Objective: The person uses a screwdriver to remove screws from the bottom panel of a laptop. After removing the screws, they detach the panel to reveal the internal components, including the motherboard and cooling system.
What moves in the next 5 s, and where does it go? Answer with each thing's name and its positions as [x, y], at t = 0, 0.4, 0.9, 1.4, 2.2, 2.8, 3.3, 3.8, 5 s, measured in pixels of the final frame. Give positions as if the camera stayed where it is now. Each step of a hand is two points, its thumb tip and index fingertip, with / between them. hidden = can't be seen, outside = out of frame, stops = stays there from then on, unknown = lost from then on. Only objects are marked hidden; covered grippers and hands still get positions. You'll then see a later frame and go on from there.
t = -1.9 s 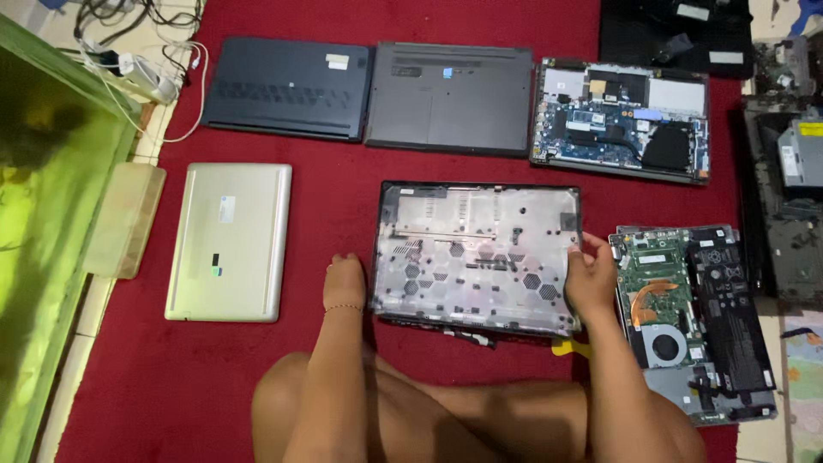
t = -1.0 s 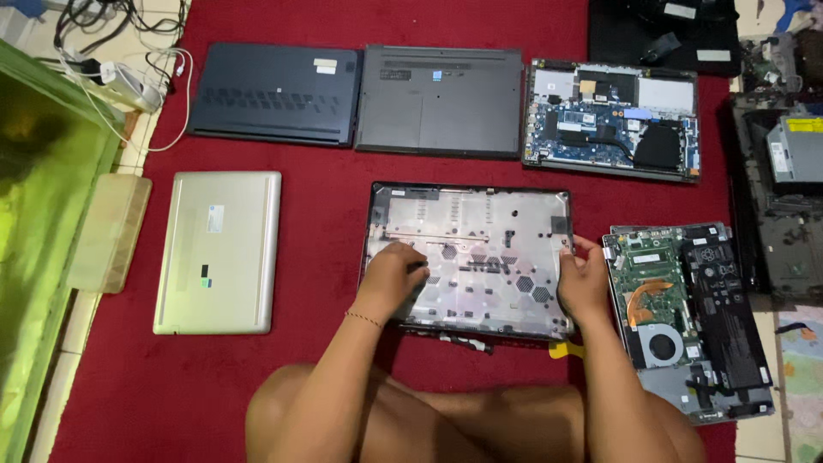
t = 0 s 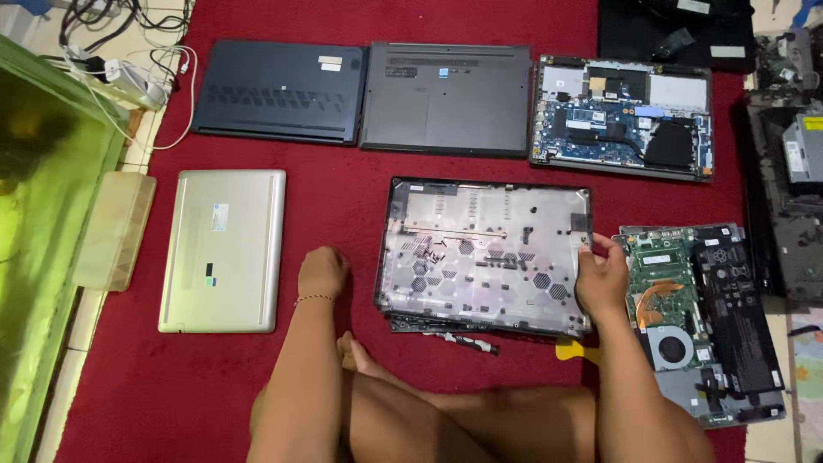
black laptop bottom panel with silver lining: [486, 256] [478, 259] [477, 254] [459, 243] [455, 165] [452, 104] [444, 110] stops
open laptop with two fans and copper heat pipes: [460, 328] [460, 328] [460, 328] [460, 328] [460, 328] [460, 328] [460, 328] [477, 268] [458, 270]
black and white screwdriver: [464, 341] [464, 341] [464, 341] [464, 341] [464, 341] [464, 341] [464, 341] [464, 341] [449, 374]
left hand: [344, 264]/[345, 265] [370, 244]/[369, 239] [383, 245]/[362, 235] [387, 242]/[375, 242] [368, 188]/[359, 177] [373, 127]/[361, 112] [366, 179]/[354, 167] [402, 258]/[397, 261] [379, 295]/[374, 287]
right hand: [585, 249]/[593, 236] [574, 247]/[581, 233] [574, 243]/[581, 228] [547, 264]/[564, 239] [551, 181]/[570, 159] [542, 134]/[553, 126] [552, 180]/[571, 160] [547, 259]/[579, 254] [467, 375]/[461, 376]

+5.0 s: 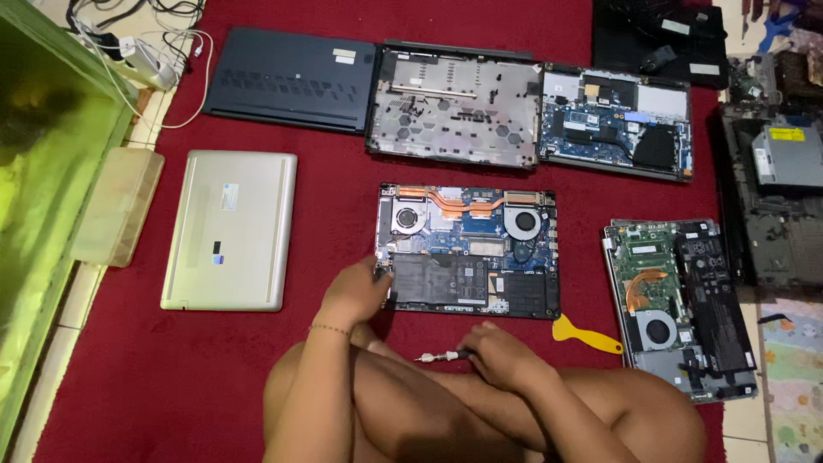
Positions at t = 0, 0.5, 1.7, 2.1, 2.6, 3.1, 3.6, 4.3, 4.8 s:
left hand: [392, 274]/[385, 268] [419, 265]/[412, 257] [450, 258]/[450, 254] [450, 259]/[451, 254] [449, 259]/[450, 256] [455, 262]/[450, 255] [452, 260]/[449, 258] [460, 259]/[454, 256] [411, 235]/[411, 226]
right hand: [469, 356]/[463, 357] [474, 349]/[463, 343] [465, 254]/[469, 252] [465, 258]/[466, 252] [463, 259]/[467, 254] [463, 261]/[464, 254] [462, 263]/[461, 248] [462, 261]/[460, 254] [461, 242]/[464, 244]

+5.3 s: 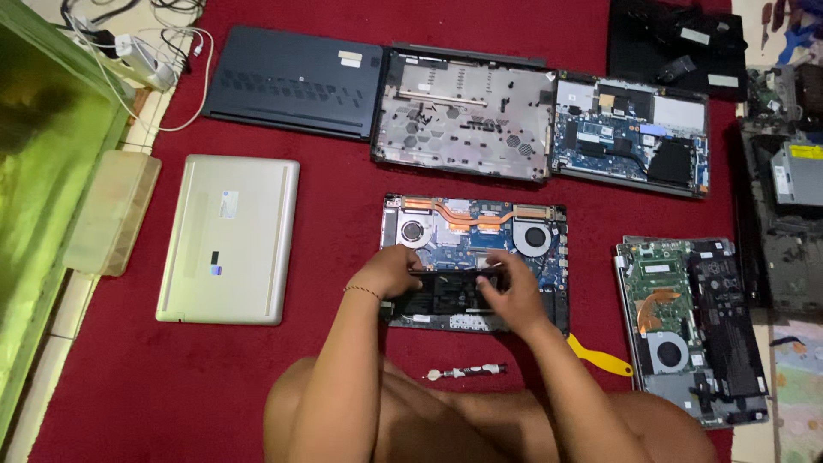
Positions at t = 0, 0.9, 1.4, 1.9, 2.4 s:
flat black laptop battery: [453, 278] [495, 150] [475, 149] stops
left hand: [415, 287]/[417, 278] [405, 241]/[385, 229] [396, 241]/[381, 233] [395, 241]/[381, 232] [380, 260]/[382, 255]
right hand: [477, 285]/[482, 265] [536, 161]/[546, 153] [516, 155]/[526, 153] [545, 261]/[568, 240] [563, 270]/[564, 267]

